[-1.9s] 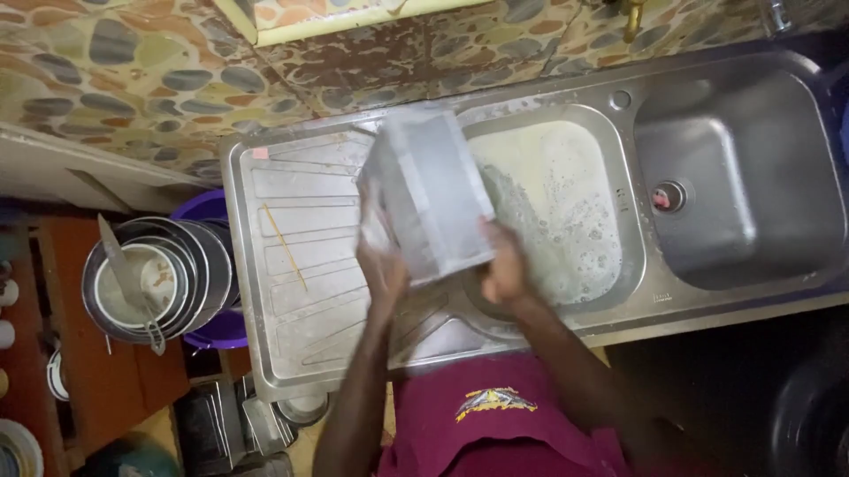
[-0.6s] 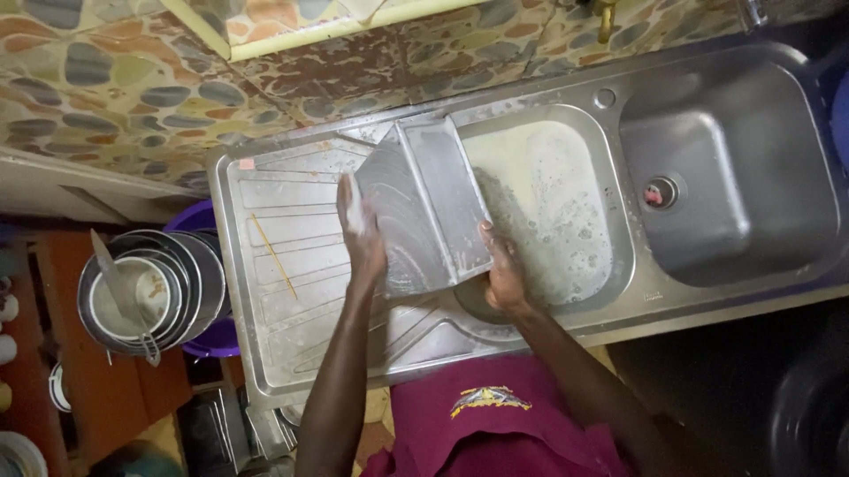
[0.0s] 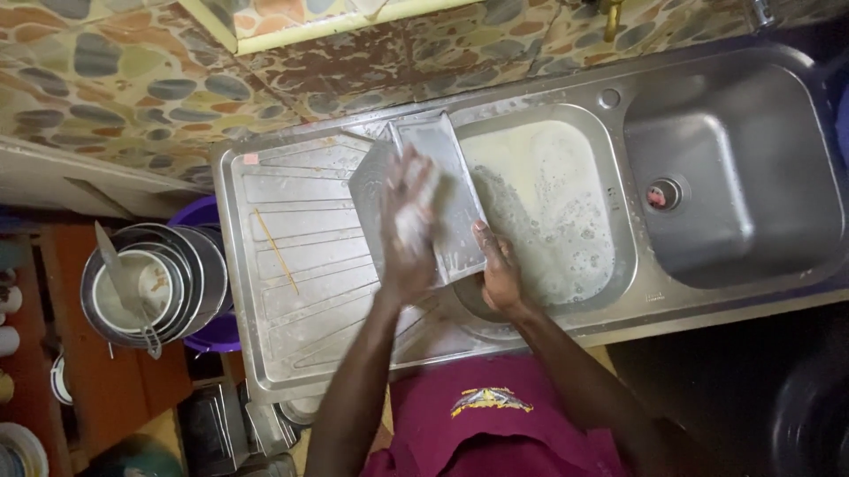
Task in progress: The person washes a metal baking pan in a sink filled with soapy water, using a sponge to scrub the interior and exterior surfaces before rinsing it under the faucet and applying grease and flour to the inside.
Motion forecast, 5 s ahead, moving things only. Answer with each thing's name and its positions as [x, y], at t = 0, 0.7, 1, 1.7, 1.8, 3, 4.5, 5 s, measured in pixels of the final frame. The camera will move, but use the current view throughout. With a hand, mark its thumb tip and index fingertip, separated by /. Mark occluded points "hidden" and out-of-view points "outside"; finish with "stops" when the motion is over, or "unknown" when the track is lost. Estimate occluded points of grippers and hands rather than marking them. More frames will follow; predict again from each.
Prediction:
square metal baking pan: [422, 199] [404, 209] [396, 207] [384, 205] [386, 214] [396, 236] [367, 230] [389, 238]
white soapy sponge: [413, 216] [354, 258] [365, 269] [407, 271] [399, 251] [400, 227] [395, 294] [329, 184]
left hand: [421, 209]/[388, 146] [360, 247]/[354, 227] [378, 259]/[374, 234] [424, 282]/[421, 234] [408, 245]/[403, 201] [414, 234]/[402, 192] [403, 300]/[396, 256] [355, 156]/[341, 195]
right hand: [476, 225]/[472, 245] [436, 266]/[429, 264] [418, 190]/[410, 164] [431, 252]/[428, 278] [439, 260]/[445, 287] [458, 264]/[468, 296] [409, 265]/[391, 274] [444, 256]/[459, 290]

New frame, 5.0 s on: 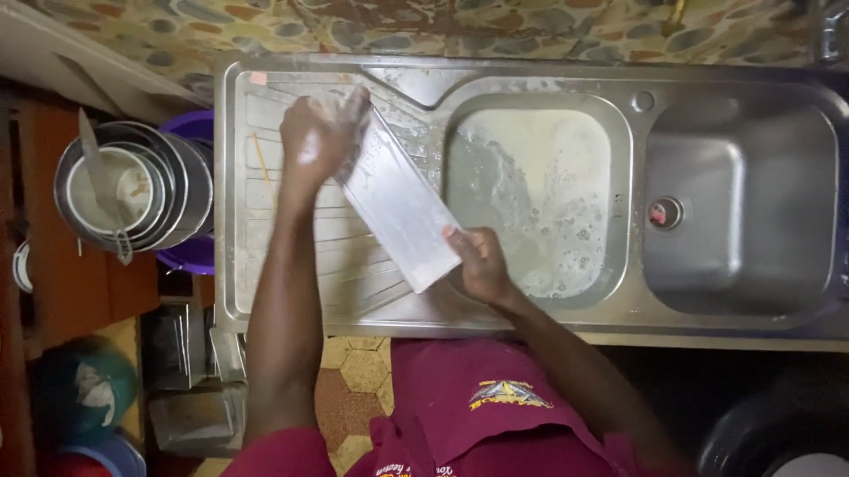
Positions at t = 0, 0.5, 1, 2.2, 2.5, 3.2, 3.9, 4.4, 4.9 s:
square metal baking pan: [394, 196] [450, 164] [389, 176] [437, 168] [392, 143] [394, 103] [385, 117] [387, 99] [387, 101]
white soapy sponge: [342, 126] [429, 230] [325, 229] [315, 254] [315, 254] [306, 243] [356, 179] [345, 169] [349, 163]
left hand: [376, 103]/[352, 141] [430, 234]/[402, 200] [310, 219]/[309, 202] [388, 227]/[372, 221] [418, 213]/[421, 231] [335, 237]/[296, 229] [398, 172]/[380, 162] [375, 169]/[360, 161] [365, 159]/[368, 161]
right hand: [446, 227]/[452, 265] [539, 193]/[521, 180] [403, 244]/[430, 257] [473, 189]/[515, 145] [408, 152]/[420, 84] [443, 133]/[474, 100] [434, 122]/[474, 99] [452, 79]/[452, 61] [451, 82]/[464, 58]

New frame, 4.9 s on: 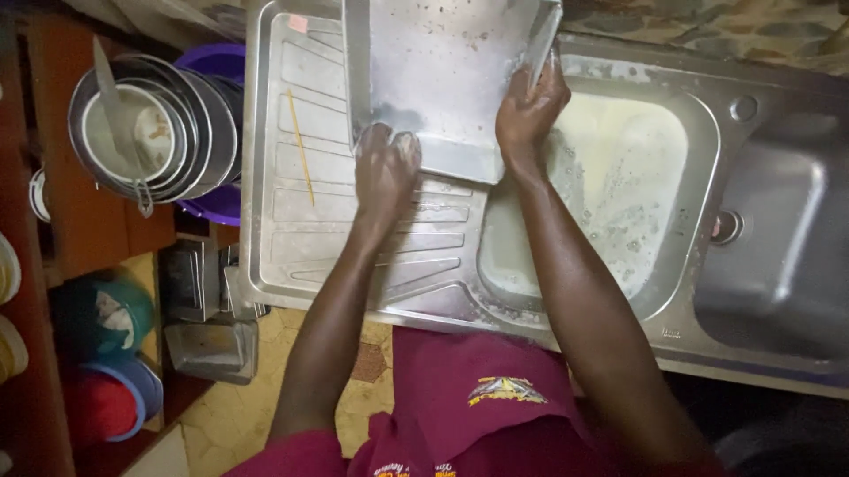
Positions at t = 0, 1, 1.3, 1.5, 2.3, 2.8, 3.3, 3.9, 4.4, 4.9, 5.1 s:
square metal baking pan: [448, 77] [442, 76] [445, 83] [444, 83] [441, 71] [432, 64] [437, 70] [432, 75] [403, 122] [455, 86] [445, 83]
white soapy sponge: [395, 146] [475, 162] [481, 173] [485, 157] [433, 115] [426, 113] [397, 118] [461, 171] [427, 150] [404, 136] [420, 133]
left hand: [414, 144]/[416, 143] [461, 167]/[480, 161] [470, 170]/[481, 149] [472, 167]/[473, 167] [445, 136]/[434, 127] [452, 142]/[443, 137] [419, 138]/[404, 140] [469, 179]/[471, 175] [473, 194]/[475, 166] [421, 158]/[417, 167] [438, 152]/[420, 122]
right hand: [529, 65]/[550, 37] [528, 57]/[532, 33] [526, 62]/[532, 47] [530, 55]/[537, 31] [534, 56]/[524, 69] [525, 58]/[537, 25] [521, 62]/[522, 35] [519, 69]/[521, 45] [451, 146]/[412, 66] [530, 115]/[541, 88] [520, 107]/[554, 103]

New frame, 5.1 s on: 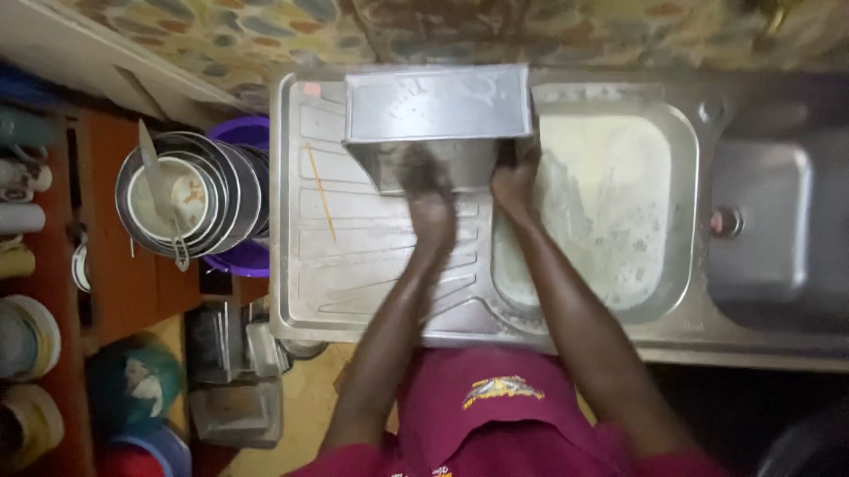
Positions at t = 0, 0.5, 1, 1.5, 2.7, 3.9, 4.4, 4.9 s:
square metal baking pan: [438, 126] [431, 100] [440, 101] [430, 109] [417, 97] [421, 98] [422, 109] [419, 106]
white soapy sponge: [422, 170] [393, 160] [422, 151] [464, 150] [431, 176] [462, 141] [454, 166] [380, 157]
left hand: [440, 184]/[420, 161] [411, 176]/[401, 153] [448, 178]/[441, 167] [473, 146]/[472, 120] [453, 182]/[447, 175] [479, 140]/[477, 144] [466, 170]/[476, 169] [390, 149]/[387, 141]
right hand: [505, 135]/[535, 130] [497, 83]/[523, 77] [495, 100]/[526, 88] [495, 104]/[518, 100] [479, 100]/[492, 91] [484, 107]/[501, 92] [489, 106]/[496, 89] [488, 105]/[502, 85]

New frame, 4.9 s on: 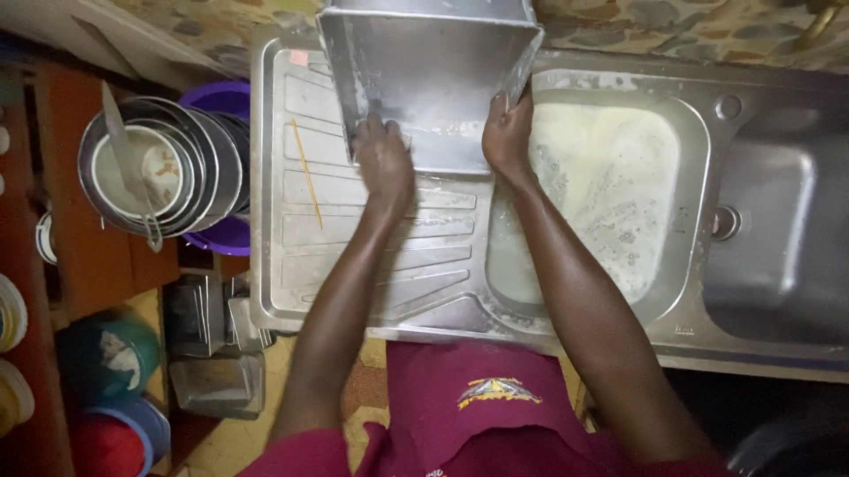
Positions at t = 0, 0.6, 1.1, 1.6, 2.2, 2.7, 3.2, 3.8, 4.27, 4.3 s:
square metal baking pan: [427, 82] [412, 102] [434, 76] [460, 90] [452, 88] [446, 89] [449, 97] [442, 85] stops
white soapy sponge: [381, 138] [472, 146] [408, 141] [433, 152] [493, 167] [493, 129] [513, 211] [479, 213] [422, 136] [433, 134]
left hand: [392, 130]/[389, 119] [476, 141]/[487, 152] [434, 167]/[417, 130] [460, 170]/[443, 136] [490, 149]/[491, 136] [505, 122]/[519, 137] [527, 220]/[533, 217] [491, 221]/[492, 238] [443, 154]/[444, 160] [454, 155]/[453, 161]
right hand: [504, 88]/[521, 65] [484, 84]/outside [516, 78]/[538, 29] [536, 90]/[550, 75] [535, 90]/[545, 68] [531, 85]/[538, 64] [526, 88]/[545, 65] [522, 95]/[538, 72] [519, 65]/[543, 32] [518, 65]/[540, 33]

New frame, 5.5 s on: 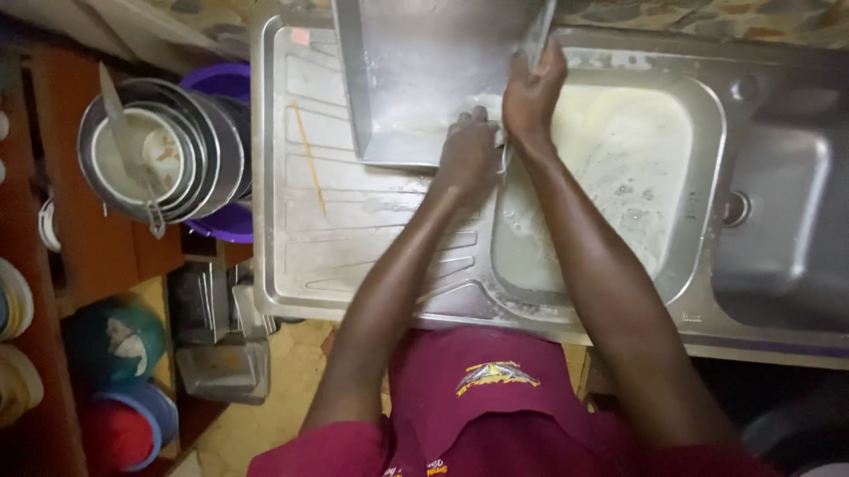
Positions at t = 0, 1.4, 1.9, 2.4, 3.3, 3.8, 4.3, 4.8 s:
square metal baking pan: [440, 73] [448, 74] [456, 80] [447, 79] [430, 73] [427, 77] stops
white soapy sponge: [483, 125] [418, 147] [413, 148] [408, 148] [485, 134] [435, 117] [475, 106] [479, 134]
left hand: [492, 142]/[492, 145] [444, 145]/[430, 122] [445, 167]/[425, 132] [428, 173]/[425, 132] [493, 131]/[502, 139] [446, 110]/[430, 103] [488, 100]/[497, 98] [489, 149]/[502, 134]
right hand: [523, 50]/[554, 32] [538, 77]/[556, 39] [539, 74]/[556, 52] [522, 77]/[531, 55] [511, 54]/[515, 35] [510, 53]/[516, 38] [502, 56]/[500, 42] [503, 54]/[498, 38]

